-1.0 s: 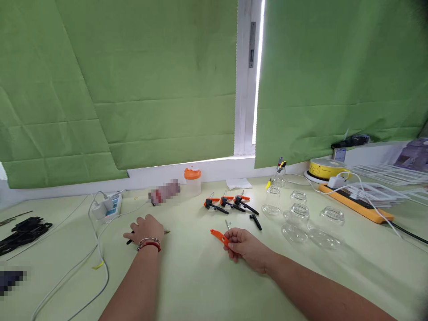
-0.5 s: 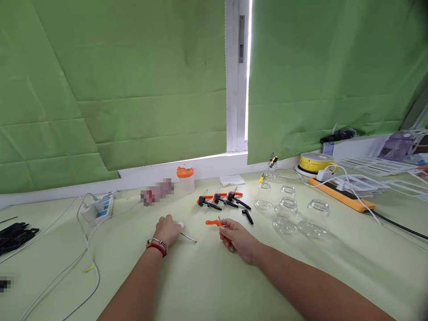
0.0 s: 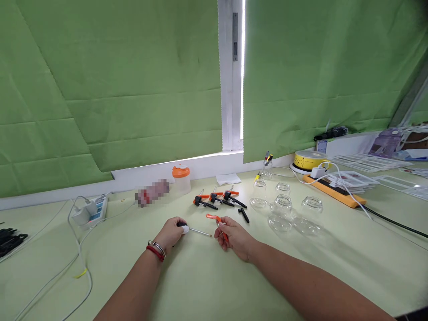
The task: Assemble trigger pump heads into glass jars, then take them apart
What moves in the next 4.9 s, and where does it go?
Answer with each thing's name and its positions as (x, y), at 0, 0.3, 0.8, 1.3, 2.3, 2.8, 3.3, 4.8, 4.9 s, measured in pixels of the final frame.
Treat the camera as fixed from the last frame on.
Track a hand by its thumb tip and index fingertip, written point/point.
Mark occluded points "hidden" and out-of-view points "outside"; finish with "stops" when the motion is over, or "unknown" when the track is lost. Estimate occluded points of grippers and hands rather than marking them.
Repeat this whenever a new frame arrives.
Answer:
black pump head with metal tube: (183, 225) (185, 222) (189, 222) (194, 223) (199, 225) (200, 226) (203, 232) (198, 228) (198, 228)
orange trigger lever: (215, 218) (214, 219) (214, 215) (210, 219) (210, 219) (211, 219) (208, 224) (207, 220) (207, 220)
small metal pin: hidden hidden hidden hidden hidden hidden (216, 218) (202, 252) (202, 252)
left hand: (190, 228)/(189, 226) (194, 223)/(191, 220) (202, 223)/(195, 220) (208, 227)/(197, 222) (211, 230)/(205, 219) (213, 232)/(211, 221) (200, 216)/(210, 222) (197, 215)/(203, 218) (198, 215)/(204, 218)
right hand: (218, 222)/(217, 226) (218, 223)/(216, 225) (219, 220)/(216, 219) (216, 225)/(214, 220) (218, 225)/(216, 220) (219, 226)/(215, 224) (215, 232)/(211, 230) (208, 278)/(209, 282) (208, 276)/(210, 282)

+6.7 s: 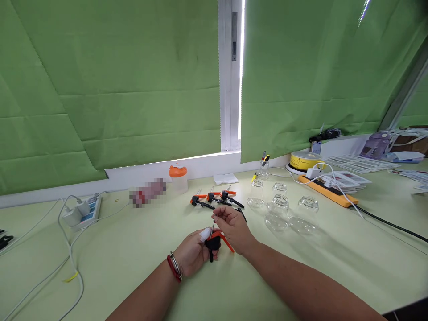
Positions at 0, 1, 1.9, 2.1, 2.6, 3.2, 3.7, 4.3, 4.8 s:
black pump head with metal tube: (213, 243) (208, 242) (204, 236) (203, 235) (194, 226) stops
orange trigger lever: (223, 238) hidden hidden hidden (195, 215) stops
black pump handle: (243, 215) (243, 215) (243, 215) (243, 215) (237, 212) (217, 230) (214, 231) stops
left hand: (213, 227)/(222, 232) (209, 224)/(214, 232) (215, 250)/(223, 231) (211, 240)/(213, 228) (199, 225)/(198, 220) (200, 224)/(199, 221) (205, 232)/(201, 220) stops
right hand: (214, 216)/(214, 214) (209, 233)/(204, 230) (205, 254)/(197, 243) (206, 250)/(199, 230) (240, 214)/(241, 214) (219, 233)/(216, 232) (217, 233)/(213, 233) (216, 234)/(210, 232) (217, 234)/(208, 232)

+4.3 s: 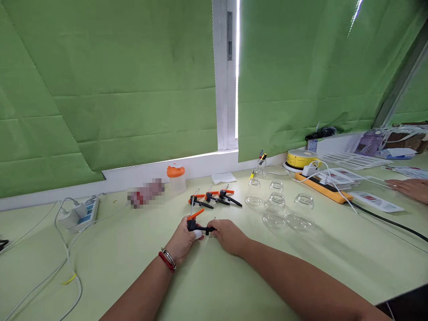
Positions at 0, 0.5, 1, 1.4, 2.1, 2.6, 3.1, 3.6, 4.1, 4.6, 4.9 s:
black pump head with metal tube: (193, 226) (193, 226) (193, 226) (193, 226) (196, 217) (201, 221) stops
black pump handle: (211, 230) (211, 230) (212, 230) (212, 231) (206, 228) (209, 241) (209, 242) (210, 243) (210, 243) (209, 243) (205, 240)
left hand: (203, 232)/(198, 221) (203, 233)/(199, 221) (204, 233)/(200, 219) (204, 233)/(199, 219) (207, 232)/(196, 209) (215, 253)/(199, 203) (221, 254)/(202, 204) (217, 257)/(205, 206) (216, 255)/(205, 206) (213, 250)/(205, 205) (214, 248)/(200, 202)
right hand: (214, 232)/(208, 231) (215, 233)/(207, 231) (215, 233)/(207, 230) (214, 234)/(207, 231) (206, 231)/(202, 225) (205, 234)/(200, 231) (204, 232)/(198, 230) (205, 234)/(199, 233) (205, 234)/(199, 232) (205, 232)/(199, 232) (222, 210)/(220, 214)

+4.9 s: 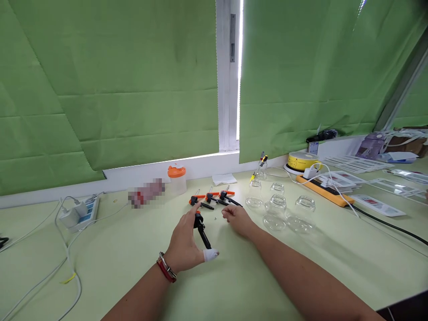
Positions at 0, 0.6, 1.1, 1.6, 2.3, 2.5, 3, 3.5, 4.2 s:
black pump head with metal tube: (199, 222) (201, 227) (206, 244) (205, 252) stops
orange trigger lever: (198, 212) (201, 218) (191, 258) (190, 263) stops
left hand: (214, 250)/(201, 203) (215, 250)/(205, 209) (205, 230)/(211, 222) (209, 234)/(217, 234) (209, 239)/(217, 233) (209, 239)/(218, 232) (209, 238)/(218, 232) (209, 239)/(218, 234) (209, 239)/(216, 235)
right hand: (223, 211)/(221, 215) (218, 221)/(216, 224) (221, 221)/(218, 221) (210, 239)/(209, 238) (209, 249)/(206, 244) (209, 250)/(206, 244) (208, 249)/(207, 243) (209, 252)/(208, 242) (210, 256)/(212, 243)

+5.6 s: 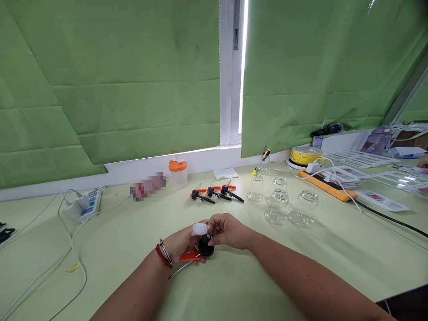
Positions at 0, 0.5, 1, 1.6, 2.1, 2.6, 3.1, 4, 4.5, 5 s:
black pump head with metal tube: (206, 246) (206, 246) (206, 246) (206, 247) (206, 246) (206, 235) (197, 210) (189, 219) (177, 214) (178, 216)
orange trigger lever: (190, 256) (190, 256) (190, 256) (190, 256) (191, 257) (193, 247) (192, 208) (191, 208) (176, 207) (180, 207)
black pump handle: hidden hidden hidden hidden hidden (210, 227) (214, 229) (203, 217) (191, 211) (194, 213)
left hand: (209, 228)/(215, 231) (209, 228)/(215, 232) (211, 230)/(217, 226) (211, 228)/(218, 229) (209, 225)/(216, 234) (211, 222)/(212, 226) (200, 215)/(196, 200) (189, 223)/(195, 214) (179, 218)/(172, 203) (187, 220)/(180, 206)
right hand: (210, 249)/(211, 234) (210, 248)/(210, 235) (212, 248)/(209, 238) (212, 247)/(210, 237) (211, 244)/(210, 236) (212, 233)/(212, 226) (209, 226)/(209, 230) (210, 226)/(205, 215) (207, 233)/(205, 216) (208, 232)/(208, 211)

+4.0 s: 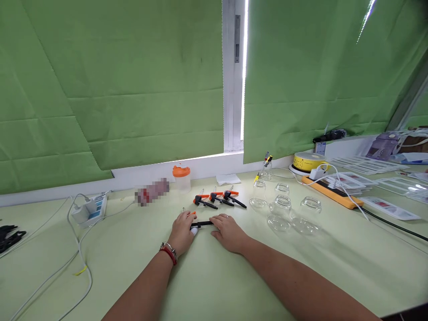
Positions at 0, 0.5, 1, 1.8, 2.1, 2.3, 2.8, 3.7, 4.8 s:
black pump head with metal tube: (192, 225) (180, 219) (181, 221) (189, 226) (189, 225) (188, 225) (188, 226) (188, 228) (190, 232)
orange trigger lever: (194, 213) (180, 212) (184, 212) (193, 217) (193, 217) (193, 219) (193, 219) (193, 222) (194, 223)
black pump handle: (206, 223) (195, 217) (197, 219) (207, 223) (208, 225) (207, 227) (207, 229) (208, 232) (210, 232)
clear glass jar: (280, 214) (280, 214) (280, 214) (280, 214) (280, 214) (273, 214) (258, 213) (232, 218) (229, 217)
left hand: (192, 229)/(198, 219) (183, 223)/(176, 208) (191, 225)/(184, 211) (199, 231)/(194, 223) (198, 233)/(195, 221) (198, 233)/(196, 223) (196, 231)/(194, 221) (198, 236)/(195, 222) (192, 243)/(194, 224)
right hand: (213, 232)/(208, 221) (210, 238)/(208, 222) (211, 238)/(211, 217) (214, 232)/(220, 215) (227, 212)/(227, 196) (259, 195)/(260, 184) (253, 204)/(251, 193) (230, 221)/(232, 195) (234, 236)/(232, 210)

